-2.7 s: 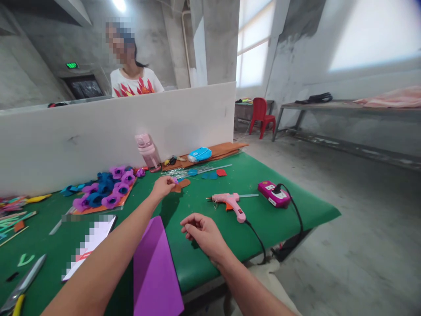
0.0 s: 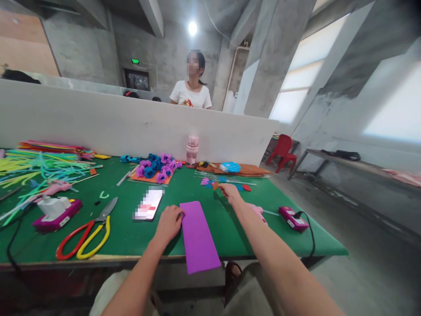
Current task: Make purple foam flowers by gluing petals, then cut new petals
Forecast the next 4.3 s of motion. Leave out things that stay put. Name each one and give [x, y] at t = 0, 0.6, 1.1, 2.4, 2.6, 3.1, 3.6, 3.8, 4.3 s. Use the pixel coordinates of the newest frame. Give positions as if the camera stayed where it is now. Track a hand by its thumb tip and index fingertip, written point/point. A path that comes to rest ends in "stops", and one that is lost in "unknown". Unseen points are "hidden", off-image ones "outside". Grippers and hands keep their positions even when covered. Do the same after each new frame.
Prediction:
purple foam sheet: [198, 235] [205, 237] [207, 235] [206, 229] [205, 229] [204, 230] [205, 243] [205, 244] [204, 247]
brown petal template: [215, 185] [219, 248] [217, 252] [212, 244] [214, 252] [213, 260] [214, 268] [210, 272] [209, 278]
left hand: [181, 215]/[185, 214] [185, 246]/[191, 242] [190, 255]/[197, 251] [209, 253]/[212, 249] [211, 263]/[215, 261] [206, 285]/[216, 267] [179, 255]/[178, 255] [185, 269]/[185, 277] [186, 275]/[181, 281]
right hand: [217, 182]/[219, 181] [223, 246]/[224, 254] [221, 257]/[223, 266] [229, 255]/[221, 261] [220, 259]/[217, 262] [214, 263]/[212, 268] [215, 266]/[217, 272] [211, 271]/[212, 278] [209, 271]/[209, 282]

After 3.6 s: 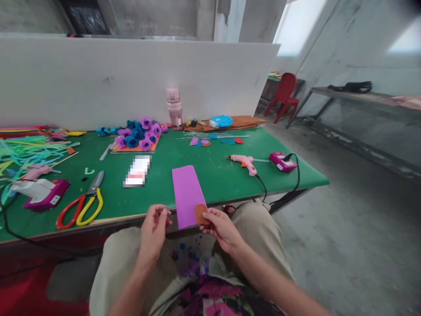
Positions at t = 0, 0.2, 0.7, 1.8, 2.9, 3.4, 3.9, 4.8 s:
brown petal template: [201, 214] [198, 217] [197, 222] [196, 224] [196, 222] [198, 222] [195, 222] [195, 227]
left hand: [167, 210]/[168, 210] [174, 219]/[177, 225] [175, 223]/[172, 228] [189, 228]/[186, 237] [191, 227]/[188, 237] [191, 225]/[186, 236] [188, 234]/[190, 235] [198, 231]/[199, 235]
right hand: [201, 212]/[204, 217] [198, 217]/[201, 221] [196, 217]/[198, 224] [193, 220]/[191, 224] [194, 218]/[191, 224] [195, 218]/[193, 225] [194, 219]/[192, 224] [200, 210]/[195, 221]

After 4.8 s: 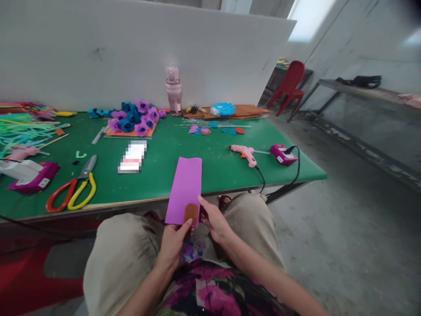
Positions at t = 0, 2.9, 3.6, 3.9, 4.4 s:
red and yellow handled scissors: [77, 183] [172, 255] [172, 251] stops
left hand: [194, 219]/[194, 223] [175, 270]/[183, 246] [174, 266]/[181, 247] [175, 265]/[181, 250] [173, 266]/[181, 244]
right hand: [197, 198]/[192, 210] [187, 208]/[187, 208] stops

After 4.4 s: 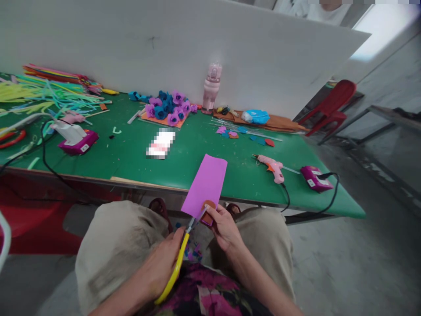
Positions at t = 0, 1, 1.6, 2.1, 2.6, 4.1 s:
red and yellow handled scissors: [184, 242] [175, 220] [176, 218] [174, 214] [175, 216] hidden
left hand: [181, 257]/[191, 238] [196, 218]/[179, 199] [197, 215]/[186, 201] stops
right hand: [205, 206]/[204, 204] [203, 207]/[202, 206] [203, 209]/[201, 207] [204, 210]/[199, 211] [204, 210]/[199, 211] [206, 204]/[206, 207]

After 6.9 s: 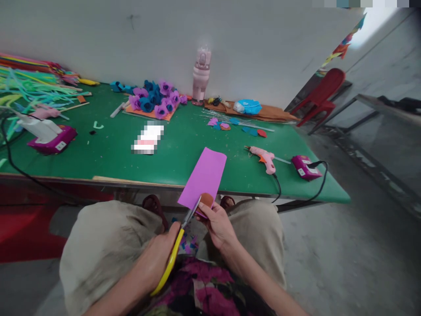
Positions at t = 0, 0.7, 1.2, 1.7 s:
right hand: [198, 203]/[198, 201] [197, 205]/[197, 205] [197, 208]/[197, 206] [199, 212]/[198, 211]

